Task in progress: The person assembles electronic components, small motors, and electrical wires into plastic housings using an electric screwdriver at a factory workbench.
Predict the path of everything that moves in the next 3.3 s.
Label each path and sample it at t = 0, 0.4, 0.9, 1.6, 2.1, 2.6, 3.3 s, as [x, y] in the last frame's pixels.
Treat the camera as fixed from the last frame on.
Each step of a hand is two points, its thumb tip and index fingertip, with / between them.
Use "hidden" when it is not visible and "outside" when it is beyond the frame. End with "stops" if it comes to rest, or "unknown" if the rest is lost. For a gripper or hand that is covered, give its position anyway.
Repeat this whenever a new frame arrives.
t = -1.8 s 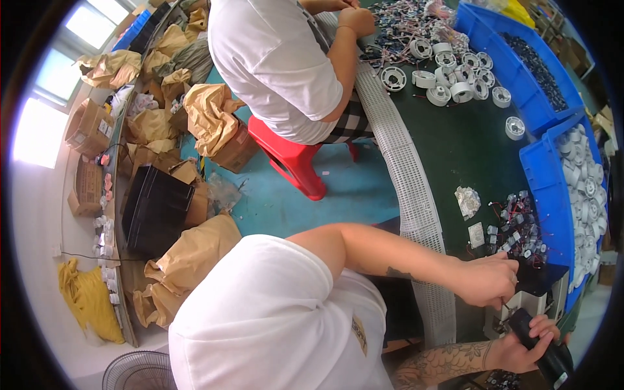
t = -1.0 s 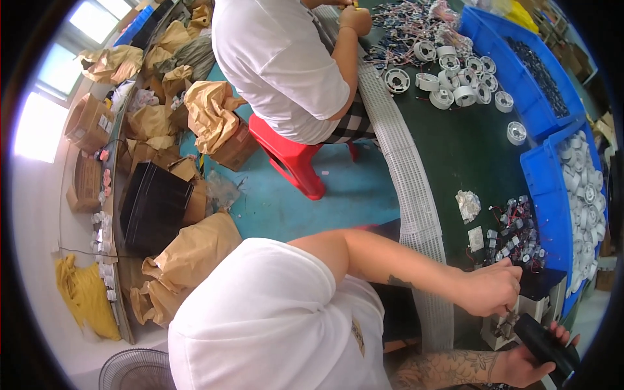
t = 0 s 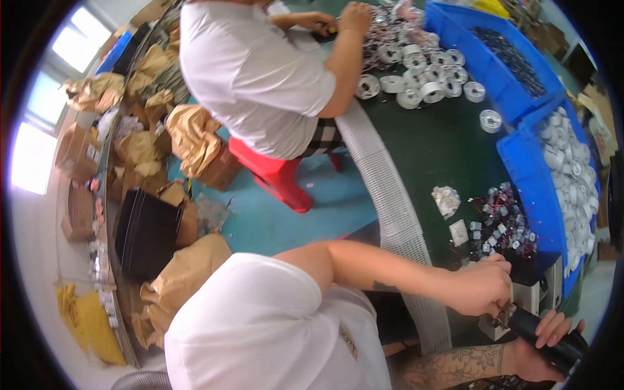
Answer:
black electric screwdriver: [548, 339] [546, 342] [548, 330] [545, 325] [543, 329] [543, 326] [543, 322]
left hand: [489, 315]/[493, 305] [469, 300]/[504, 252] [466, 295]/[493, 259] [466, 294]/[491, 263] stops

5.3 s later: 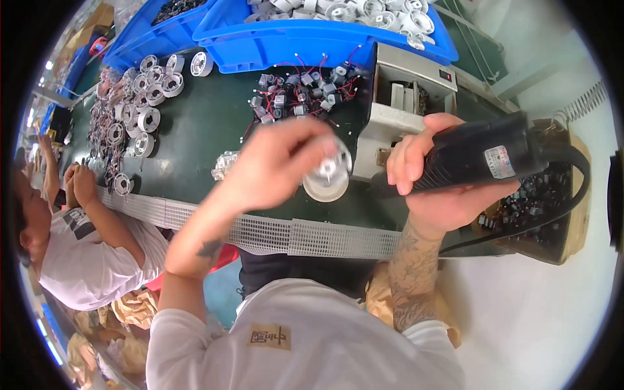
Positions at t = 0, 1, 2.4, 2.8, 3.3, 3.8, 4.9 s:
black electric screwdriver: [463, 156] [470, 150] [497, 179] [493, 175] [487, 184] [459, 178] [449, 181]
white round plastic housing: [330, 164] [331, 185] [331, 185] [331, 185] [319, 184] stops
small motor with red wires: hidden hidden [336, 170] [337, 175] [320, 161] [322, 172] [327, 178]
left hand: [322, 128]/[320, 118] [337, 154]/[333, 148] [344, 170]/[351, 161] [334, 171]/[342, 162] [330, 169]/[335, 157] [334, 185]/[326, 169] [324, 185]/[325, 170]
right hand: [523, 189]/[426, 109] [525, 178]/[432, 101] [546, 243]/[486, 115] [550, 238]/[477, 114] [562, 248]/[469, 100] [559, 253]/[423, 81] [575, 261]/[425, 57]

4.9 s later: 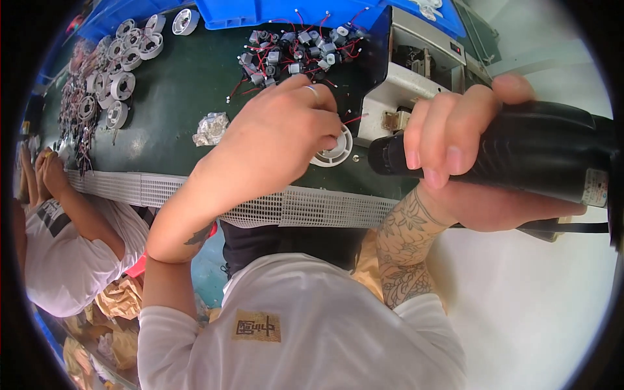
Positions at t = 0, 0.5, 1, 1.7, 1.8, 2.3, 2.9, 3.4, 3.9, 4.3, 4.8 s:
black electric screwdriver: [502, 148] [476, 134] [452, 137] [518, 173] [507, 154] [483, 126] [495, 138] [482, 131] [486, 131] [496, 136] [514, 157]
white round plastic housing: [331, 144] [323, 141] [316, 141] [313, 142] [241, 85] [202, 71] [159, 58] stops
white round plastic housing: hidden hidden hidden hidden hidden outside [345, 109] [329, 141] stops
small motor with red wires: [330, 140] [329, 138] [330, 138] [325, 139] [245, 86] hidden hidden hidden hidden hidden hidden
small motor with red wires: hidden hidden hidden hidden hidden hidden hidden hidden [271, 75] [327, 139] [323, 140]
left hand: [326, 147]/[329, 131] [331, 139]/[331, 113] [336, 141]/[341, 122] [324, 159]/[320, 107] [268, 108]/[241, 68] outside [315, 126]/[341, 106] [245, 66]/[234, 65] [272, 35]/[273, 35] [327, 101]/[326, 97] [325, 134]/[312, 120]
right hand: [593, 237]/[509, 28] [583, 234]/[473, 13] [550, 195]/[393, 28] [567, 233]/[548, 117] [561, 215]/[520, 102] [521, 167]/[435, 87] [537, 181]/[464, 86] [530, 183]/[450, 82] [535, 176]/[457, 77] [543, 186]/[479, 79] [556, 224]/[516, 94]

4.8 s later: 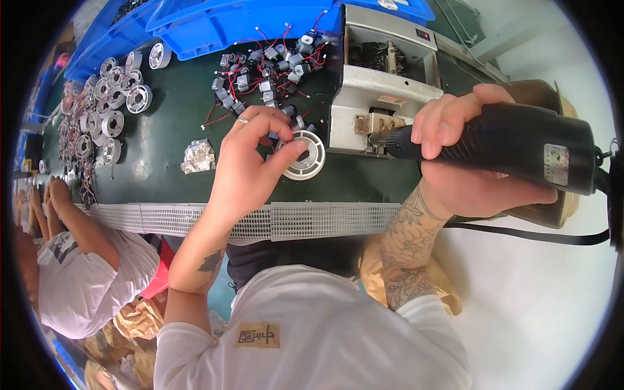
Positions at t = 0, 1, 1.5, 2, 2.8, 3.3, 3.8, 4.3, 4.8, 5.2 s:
black electric screwdriver: [497, 144] [416, 111] [425, 109] [468, 134] [460, 123] [457, 120] [453, 113] [459, 115] [488, 130] [503, 139]
white round plastic housing: [302, 156] [308, 154] [306, 152] [144, 90] [171, 110] stops
white round plastic housing: hidden hidden hidden hidden [296, 92] [303, 158] stops
small motor with red wires: [301, 153] [314, 150] [310, 149] [144, 90] [161, 102] [171, 110] stops
small motor with red wires: hidden hidden hidden hidden hidden hidden [246, 78] [305, 155] stops
left hand: [300, 148]/[286, 136] [311, 146]/[302, 132] [309, 146]/[303, 128] [138, 73]/[133, 68] [280, 95]/[276, 72] [260, 80]/[265, 60] [256, 48]/[256, 47] [310, 151]/[316, 143] [313, 146]/[314, 136] [310, 148]/[311, 137]
right hand: [557, 215]/[486, 71] [568, 216]/[340, 1] [527, 185]/[327, 58] [540, 192]/[444, 78] [532, 169]/[423, 67] [524, 158]/[413, 65] [521, 152]/[407, 64] [525, 155]/[420, 61] [552, 191]/[474, 63] [557, 211]/[498, 69]

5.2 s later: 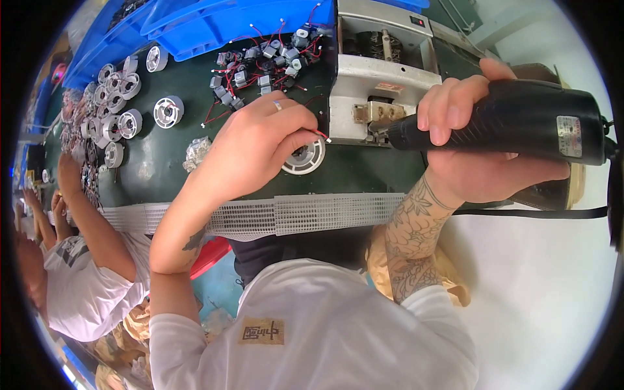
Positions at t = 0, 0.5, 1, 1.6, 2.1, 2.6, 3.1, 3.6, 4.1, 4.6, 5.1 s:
black electric screwdriver: [502, 121] [493, 123] [496, 135] [456, 133] [397, 104] [375, 125] [481, 133] [474, 128] [453, 109] [442, 108] [458, 120]
white round plastic housing: [303, 153] [302, 152] [305, 153] [304, 152] [306, 147] [308, 147] [302, 147] [138, 98] hidden hidden hidden
left hand: [308, 140]/[309, 129] [308, 135]/[301, 124] [308, 137]/[295, 125] [296, 144]/[293, 127] [308, 142]/[313, 127] [309, 143]/[314, 128] [307, 168]/[303, 116] [167, 98]/[155, 76] outside outside [315, 159]/[313, 131]
right hand: [562, 195]/[491, 49] [550, 200]/[473, 55] [575, 207]/[467, 34] [577, 250]/outside [575, 206]/outside [558, 240]/[280, 60] [573, 202]/[482, 21] [539, 183]/[448, 62] [510, 149]/[402, 72] [508, 140]/[406, 62] [529, 171]/[427, 66]

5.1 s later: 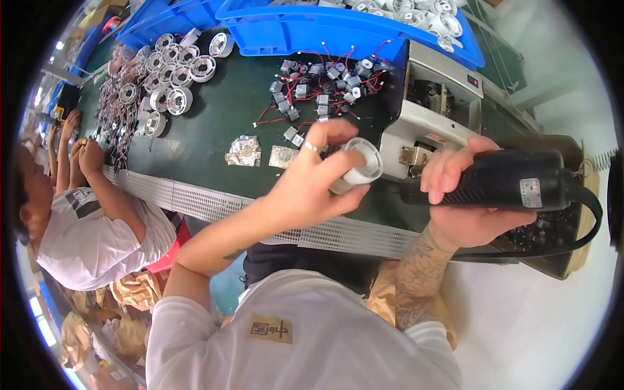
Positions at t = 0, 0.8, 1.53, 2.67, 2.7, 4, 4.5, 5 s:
black electric screwdriver: [489, 181] [491, 175] [508, 177] [511, 200] [506, 197] [521, 193] [498, 173] [488, 161]
white round plastic housing: [359, 162] [346, 171] [346, 171] [350, 171] [349, 171] [346, 180] [206, 66] [206, 66]
small motor with red wires: hidden [289, 121] [351, 169] [350, 169] [349, 169] [351, 172] hidden hidden
left hand: [357, 185]/[365, 160] [285, 115]/[282, 113] [346, 161]/[352, 151] [350, 165]/[353, 146] [350, 165]/[354, 147] [349, 187]/[357, 143] outside [389, 1]/outside
right hand: [538, 234]/[476, 130] [538, 220]/[474, 121] [551, 227]/[495, 121] [565, 279]/[511, 117] [567, 281]/[503, 103] [574, 259]/[547, 118] [540, 218]/[473, 122] [534, 198]/[463, 111]

